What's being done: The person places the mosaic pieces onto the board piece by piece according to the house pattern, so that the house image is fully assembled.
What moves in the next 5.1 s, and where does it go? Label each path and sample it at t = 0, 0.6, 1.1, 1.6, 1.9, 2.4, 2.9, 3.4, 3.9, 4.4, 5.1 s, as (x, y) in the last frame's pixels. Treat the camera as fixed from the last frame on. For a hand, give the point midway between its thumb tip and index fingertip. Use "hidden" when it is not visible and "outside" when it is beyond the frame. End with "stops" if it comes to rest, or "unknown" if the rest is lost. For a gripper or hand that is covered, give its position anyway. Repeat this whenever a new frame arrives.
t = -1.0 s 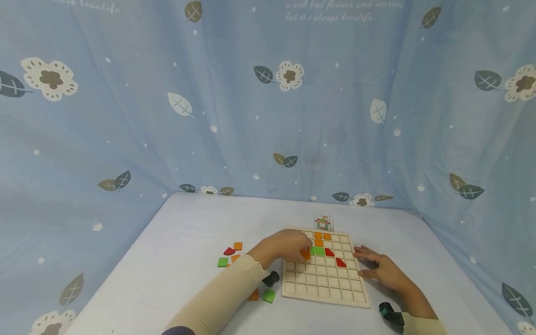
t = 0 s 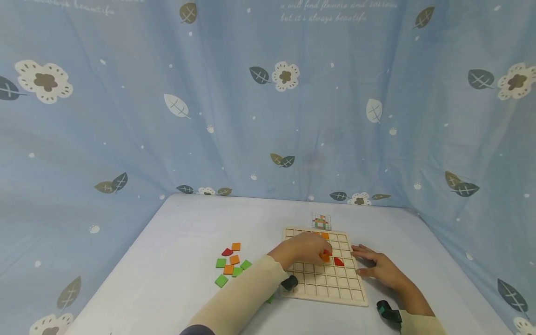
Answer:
left hand: (326, 263) (330, 265) (329, 266) (325, 266) (325, 262) (305, 255) (285, 253) (263, 250) (243, 250) (233, 250) (234, 252)

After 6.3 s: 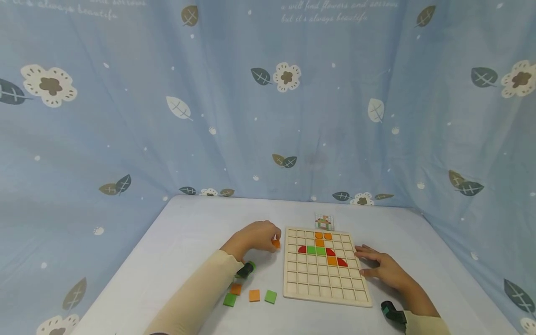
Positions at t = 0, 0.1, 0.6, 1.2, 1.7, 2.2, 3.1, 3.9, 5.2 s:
orange square tile: (276, 244) (280, 244) (302, 249) (313, 253) (320, 258) stops
left hand: (274, 249) (279, 249) (300, 255) (313, 260) (320, 262) (319, 264) (316, 264) (292, 262) (245, 261)

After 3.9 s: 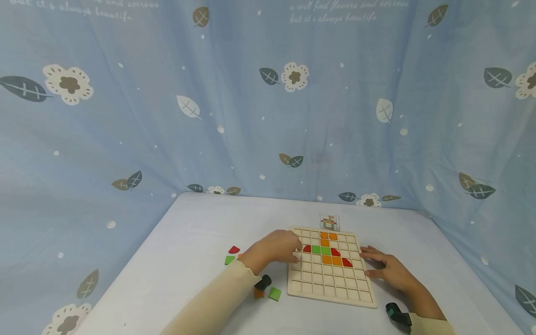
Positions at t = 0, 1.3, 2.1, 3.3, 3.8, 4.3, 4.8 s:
orange square tile: hidden hidden (243, 256) (251, 251) (264, 251) (276, 251) (291, 250)
left hand: (297, 261) (251, 258) (241, 261) (248, 257) (261, 258) (274, 256) (289, 256)

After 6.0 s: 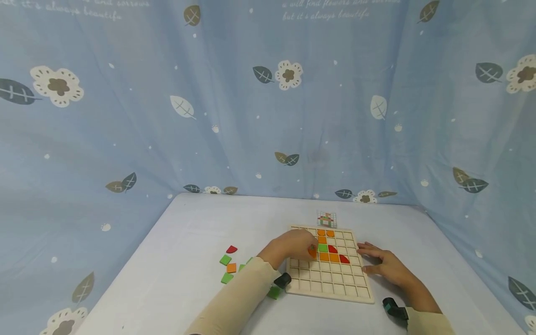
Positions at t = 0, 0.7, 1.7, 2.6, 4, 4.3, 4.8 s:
orange square tile: (231, 268) (231, 268) (231, 268) (231, 268) (241, 258) (252, 254) (271, 251)
left hand: (313, 259) (315, 260) (285, 253) (241, 261) (239, 264) (250, 260) (270, 256)

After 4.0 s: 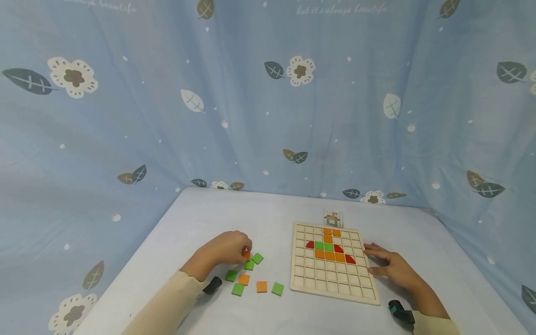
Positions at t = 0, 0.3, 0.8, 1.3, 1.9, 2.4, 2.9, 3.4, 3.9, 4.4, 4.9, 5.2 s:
orange square tile: (247, 254) (258, 250) (277, 248) (292, 249) (306, 249) (310, 250) stops
left hand: (244, 260) (256, 256) (276, 253) (292, 253) (305, 255) (310, 256) (309, 256) (310, 255) (297, 252) (271, 249) (247, 244) (236, 247)

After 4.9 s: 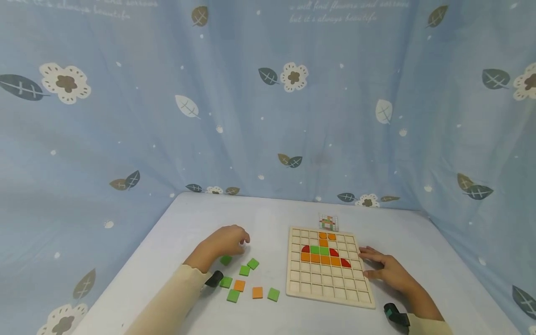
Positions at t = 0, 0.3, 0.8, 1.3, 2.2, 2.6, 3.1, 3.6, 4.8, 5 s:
red quarter-circle tile: (234, 249) (234, 249) (236, 247) (238, 245) (243, 245) (244, 243) (255, 243) (266, 243) (293, 252) (295, 254)
left hand: (243, 249) (232, 252) (232, 250) (237, 252) (240, 252) (242, 249) (253, 249) (264, 249) (292, 258) (294, 258)

